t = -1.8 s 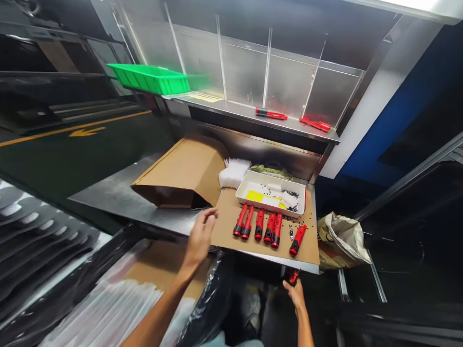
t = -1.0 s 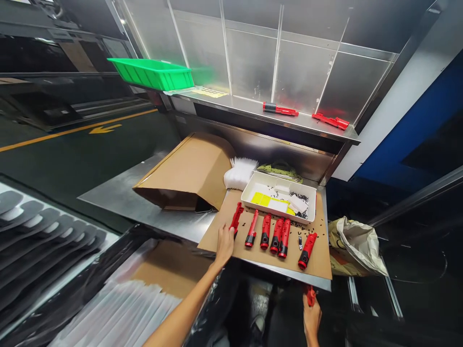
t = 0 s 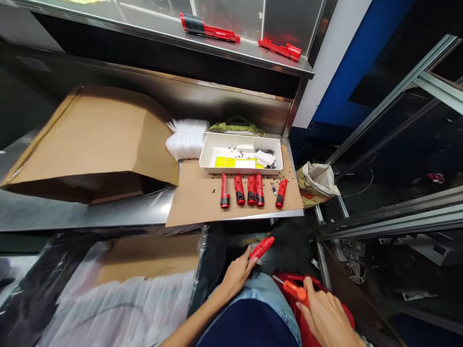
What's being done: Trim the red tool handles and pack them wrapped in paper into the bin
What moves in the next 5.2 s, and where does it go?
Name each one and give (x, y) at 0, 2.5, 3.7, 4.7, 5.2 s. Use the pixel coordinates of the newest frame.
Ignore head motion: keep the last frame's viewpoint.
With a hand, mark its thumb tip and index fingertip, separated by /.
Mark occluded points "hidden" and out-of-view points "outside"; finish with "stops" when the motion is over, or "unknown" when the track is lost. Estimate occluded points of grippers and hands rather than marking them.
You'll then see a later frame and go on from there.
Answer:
orange trimming knife: (293, 290) (284, 273) (284, 281) (299, 272) (295, 276)
red and black tool handle: (259, 252) (138, 343) outside stops
red and black tool handle: (224, 191) (224, 191) (248, 264) (250, 270) (235, 263)
left hand: (256, 262)/(254, 247) (155, 290)/(144, 291) (252, 260)/(253, 266) (239, 279)/(244, 257) (225, 277)/(226, 260)
right hand: (305, 300)/(304, 280) (283, 280)/(282, 279) (296, 298)/(291, 275) (310, 284)/(307, 275) (300, 286)/(296, 277)

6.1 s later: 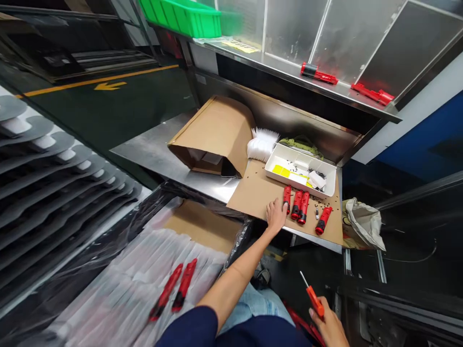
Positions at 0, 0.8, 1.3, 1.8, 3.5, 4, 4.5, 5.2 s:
orange trimming knife: (314, 299) (312, 313) (310, 295) (317, 299) hidden (326, 299) (330, 317) (322, 314)
red and black tool handle: (287, 200) (281, 236) (276, 270) (277, 269) (177, 280) stops
red and black tool handle: (297, 204) (297, 204) (297, 204) (297, 204) (297, 204) (299, 200) (279, 214) (282, 285)
right hand: (310, 309)/(310, 308) (322, 327)/(320, 311) (324, 302)/(324, 291) (328, 309)/(327, 298) unknown

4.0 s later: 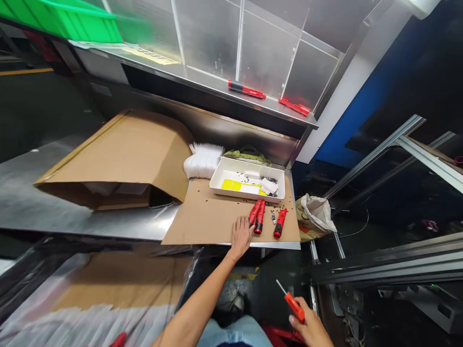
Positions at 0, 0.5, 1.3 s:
orange trimming knife: (293, 305) (299, 321) (287, 324)
red and black tool handle: (254, 213) (232, 236) (244, 314)
left hand: (254, 223)/(249, 216) (229, 244)/(234, 242) (218, 325)/(237, 300)
right hand: (289, 318)/(288, 304) (301, 343)/(300, 318) (295, 335)/(296, 328)

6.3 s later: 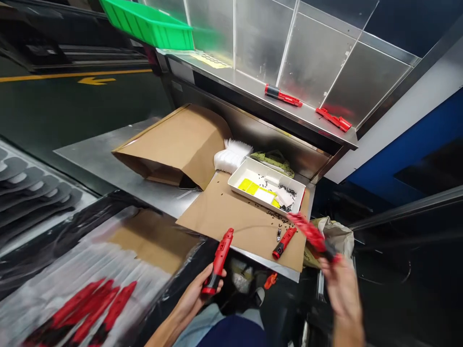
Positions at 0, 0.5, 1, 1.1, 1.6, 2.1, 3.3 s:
orange trimming knife: (271, 280) (271, 280) (271, 294) (267, 318) outside outside outside
red and black tool handle: (218, 261) (188, 289) (194, 312) (197, 310) (220, 311) (205, 325) (198, 309)
left hand: (220, 265)/(221, 264) (184, 297)/(193, 281) (194, 308)/(198, 305) (197, 306)/(203, 302) (214, 292)/(223, 294) (203, 316)/(216, 308) (192, 307)/(206, 309)

